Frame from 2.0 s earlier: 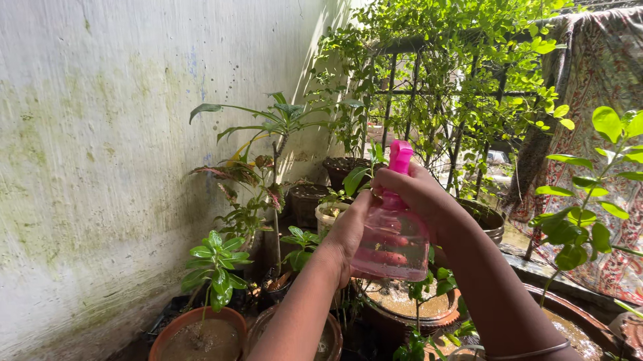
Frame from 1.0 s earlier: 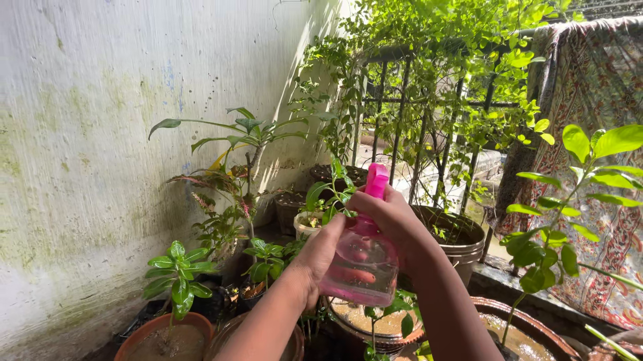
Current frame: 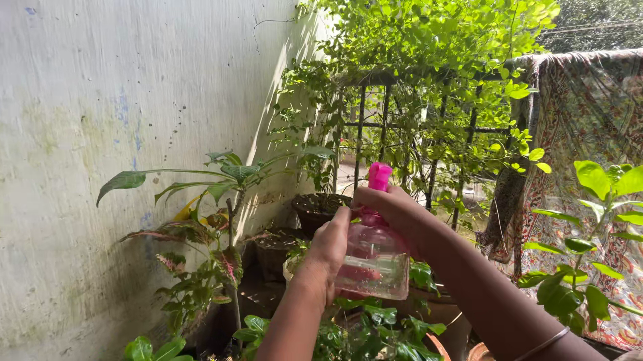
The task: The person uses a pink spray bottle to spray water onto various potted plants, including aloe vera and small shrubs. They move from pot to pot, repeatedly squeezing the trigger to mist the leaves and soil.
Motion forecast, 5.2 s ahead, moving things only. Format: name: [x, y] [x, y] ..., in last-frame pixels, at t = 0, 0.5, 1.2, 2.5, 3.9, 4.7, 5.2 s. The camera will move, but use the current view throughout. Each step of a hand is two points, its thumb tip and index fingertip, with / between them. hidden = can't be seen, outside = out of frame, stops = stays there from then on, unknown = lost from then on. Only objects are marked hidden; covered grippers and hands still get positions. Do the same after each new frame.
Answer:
pink spray bottle: [374, 243] [330, 221] [254, 213] [320, 228] [309, 229] [328, 235] [363, 221]
left hand: [342, 202]/[374, 217] [307, 187]/[331, 208] [234, 174]/[263, 196] [300, 194]/[308, 220] [288, 197]/[316, 223] [324, 200]/[341, 225] [355, 185]/[364, 213]
right hand: [356, 199]/[357, 205] [318, 185]/[320, 191] [247, 172]/[248, 179] [293, 191]/[282, 191] [293, 193]/[295, 200] [318, 194]/[318, 207] [353, 184]/[351, 194]

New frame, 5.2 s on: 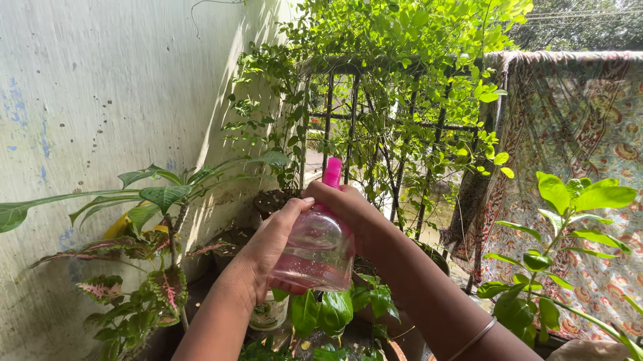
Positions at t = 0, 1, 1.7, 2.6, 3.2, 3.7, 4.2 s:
pink spray bottle: [320, 236] [318, 223] [280, 225] [280, 229] [360, 211] [402, 217] [436, 233]
left hand: [308, 198]/[321, 227] [300, 178]/[315, 198] [265, 185]/[271, 207] [267, 188]/[261, 209] [343, 177]/[337, 202] [390, 186]/[372, 214] [423, 209]/[410, 225]
right hand: [308, 192]/[307, 202] [304, 178]/[302, 190] [265, 184]/[263, 194] [264, 185]/[262, 195] [339, 171]/[340, 181] [383, 178]/[385, 184] [414, 191]/[418, 199]

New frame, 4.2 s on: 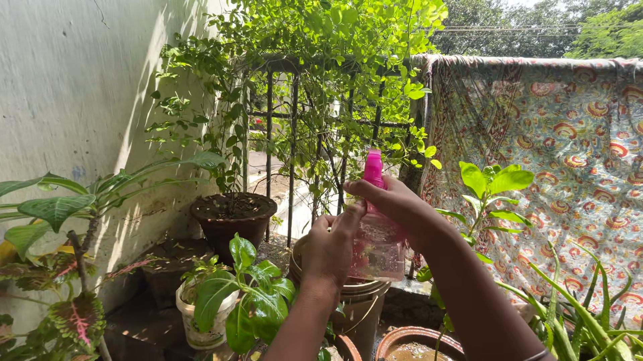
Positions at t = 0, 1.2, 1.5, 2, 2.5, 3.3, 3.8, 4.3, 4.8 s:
pink spray bottle: [375, 227] [406, 264] [397, 262] [401, 282] [441, 307] [457, 297] [443, 303] [414, 292] [386, 281]
left hand: [360, 204]/[350, 221] [396, 241]/[377, 257] [392, 239]/[361, 247] [410, 268]/[364, 267] [464, 301]/[390, 282] [475, 296]/[414, 279] [466, 301]/[401, 280] [430, 289]/[377, 277] [397, 271]/[357, 270]
right hand: [351, 187]/[357, 194] [391, 224]/[387, 229] [381, 220]/[378, 230] [389, 243]/[377, 250] [425, 270]/[412, 271] [441, 261]/[429, 262] [422, 267]/[412, 266] [396, 255]/[387, 257] [367, 243]/[363, 248]

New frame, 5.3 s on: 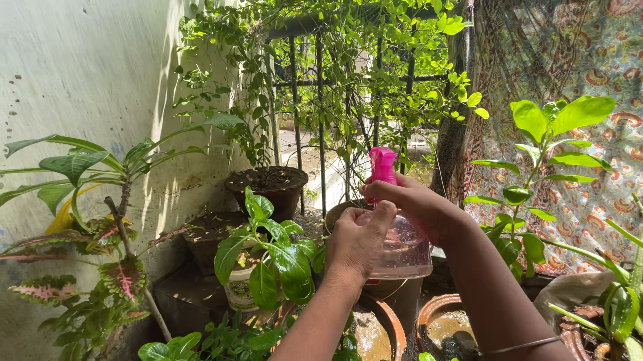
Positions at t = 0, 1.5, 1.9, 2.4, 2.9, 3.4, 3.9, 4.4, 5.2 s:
pink spray bottle: [392, 224] [393, 225] [421, 227] [448, 231] [454, 215] [407, 188] [410, 188] [453, 192] [520, 220]
left hand: [395, 204]/[371, 220] [383, 202]/[373, 221] [411, 204]/[401, 225] [440, 207]/[423, 225] [450, 196]/[427, 209] [407, 179]/[376, 175] [418, 185]/[382, 169] [462, 190]/[424, 177] [516, 201]/[482, 210]
right hand: [370, 189]/[365, 189] [369, 191]/[369, 190] [396, 193]/[395, 188] [422, 194]/[421, 190] [431, 178]/[432, 171] [387, 155]/[388, 139] [397, 158]/[395, 134] [438, 161]/[435, 140] [497, 179]/[499, 172]

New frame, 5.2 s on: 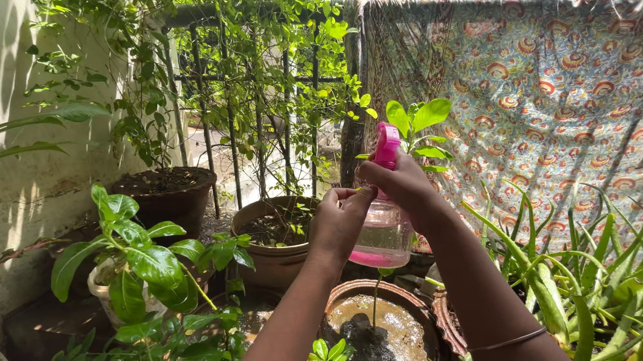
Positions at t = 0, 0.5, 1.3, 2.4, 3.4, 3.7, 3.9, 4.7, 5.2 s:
pink spray bottle: [383, 207] [401, 201] [398, 214] [421, 229] [398, 254] [383, 259] [366, 263] [332, 245] [270, 253]
left hand: [374, 190]/[357, 200] [380, 178]/[382, 199] [374, 189]/[375, 212] [411, 207]/[388, 226] [385, 230]/[372, 249] [367, 238]/[362, 260] [352, 240]/[344, 263] [320, 220]/[295, 237] [253, 221]/[263, 235]
right hand: [364, 172]/[369, 165] [375, 163]/[383, 161] [376, 171]/[380, 173] [402, 187]/[401, 189] [379, 213]/[379, 220] [362, 218]/[366, 223] [346, 219]/[350, 227] [299, 190]/[298, 199] [240, 192]/[237, 204]

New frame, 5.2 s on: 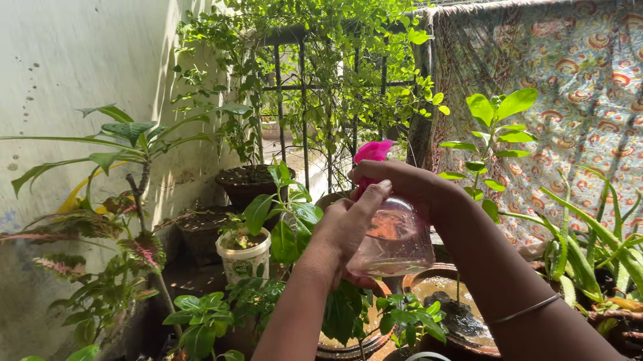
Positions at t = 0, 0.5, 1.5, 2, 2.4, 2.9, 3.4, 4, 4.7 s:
pink spray bottle: [386, 219] [317, 218] [317, 197] [332, 190] [362, 189] [394, 209] [437, 246] [461, 270] [467, 275]
left hand: [387, 187]/[375, 207] [307, 186]/[315, 203] [284, 155]/[306, 180] [295, 149]/[313, 177] [326, 147]/[342, 180] [368, 166]/[369, 202] [422, 204]/[415, 242] [452, 233]/[441, 263] [451, 239]/[438, 264]
right hand: [360, 171]/[352, 182] [298, 172]/[294, 187] [289, 153]/[289, 168] [302, 146]/[303, 164] [331, 141]/[331, 162] [364, 152]/[361, 173] [406, 187]/[399, 204] [440, 220]/[435, 233] [449, 229]/[444, 238]

